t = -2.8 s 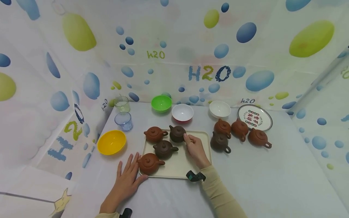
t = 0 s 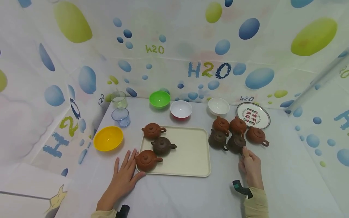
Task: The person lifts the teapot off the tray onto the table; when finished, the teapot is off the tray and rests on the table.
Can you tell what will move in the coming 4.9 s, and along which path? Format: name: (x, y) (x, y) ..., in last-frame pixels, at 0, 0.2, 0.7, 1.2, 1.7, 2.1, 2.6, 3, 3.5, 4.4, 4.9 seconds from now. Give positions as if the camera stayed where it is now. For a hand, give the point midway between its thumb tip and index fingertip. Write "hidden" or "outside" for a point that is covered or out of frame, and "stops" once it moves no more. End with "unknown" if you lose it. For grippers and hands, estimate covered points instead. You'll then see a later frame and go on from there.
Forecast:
right hand: (238, 149) (238, 150) (238, 150) (240, 149) (247, 153) (243, 155) (181, 147) (165, 147) stops

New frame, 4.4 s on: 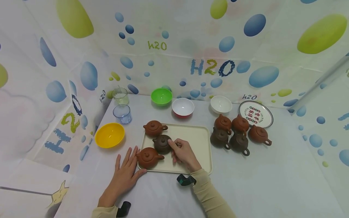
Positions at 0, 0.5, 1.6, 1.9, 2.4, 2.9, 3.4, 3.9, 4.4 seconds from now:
dark brown clay teapot: (162, 144) (163, 143) (169, 140) (183, 145) (232, 170) (267, 154) (257, 148) stops
right hand: (165, 145) (165, 145) (173, 141) (188, 147) (237, 172) (272, 159) (260, 151) (259, 152) (261, 149)

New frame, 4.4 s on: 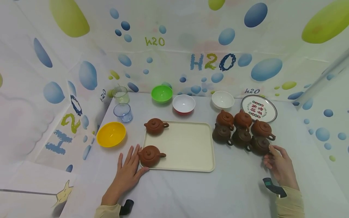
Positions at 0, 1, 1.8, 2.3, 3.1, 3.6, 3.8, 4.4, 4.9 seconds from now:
right hand: (265, 145) (271, 146) (270, 169) (208, 150) (152, 159) stops

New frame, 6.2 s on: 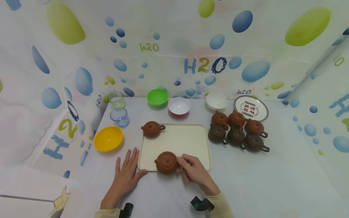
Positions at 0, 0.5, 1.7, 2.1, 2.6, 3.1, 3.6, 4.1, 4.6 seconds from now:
red-brown clay teapot: (167, 163) (216, 152) (220, 153) stops
right hand: (173, 163) (220, 156) (224, 155) (224, 154) (225, 154) (226, 153) (226, 153) (235, 160) (225, 175)

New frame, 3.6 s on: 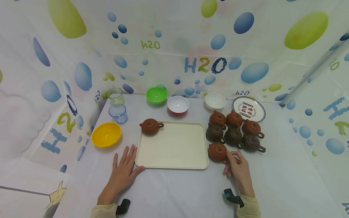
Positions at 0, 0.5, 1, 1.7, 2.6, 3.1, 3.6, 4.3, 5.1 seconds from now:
red-brown clay teapot: (150, 127) (150, 127) (150, 127) (150, 127) (150, 127) (150, 127) (150, 127) (149, 126) (171, 161)
right hand: (223, 152) (232, 159) (221, 174) (187, 157) (153, 127) (152, 127) (152, 127) (153, 129) (178, 164)

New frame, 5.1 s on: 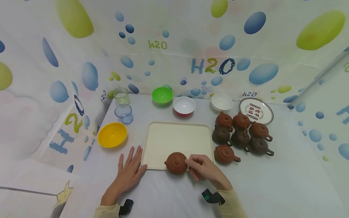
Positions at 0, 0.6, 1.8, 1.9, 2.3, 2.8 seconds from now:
red-brown clay teapot: (177, 163) (235, 190) (250, 162) stops
right hand: (184, 166) (244, 197) (254, 165) (253, 165) (254, 164) (266, 181)

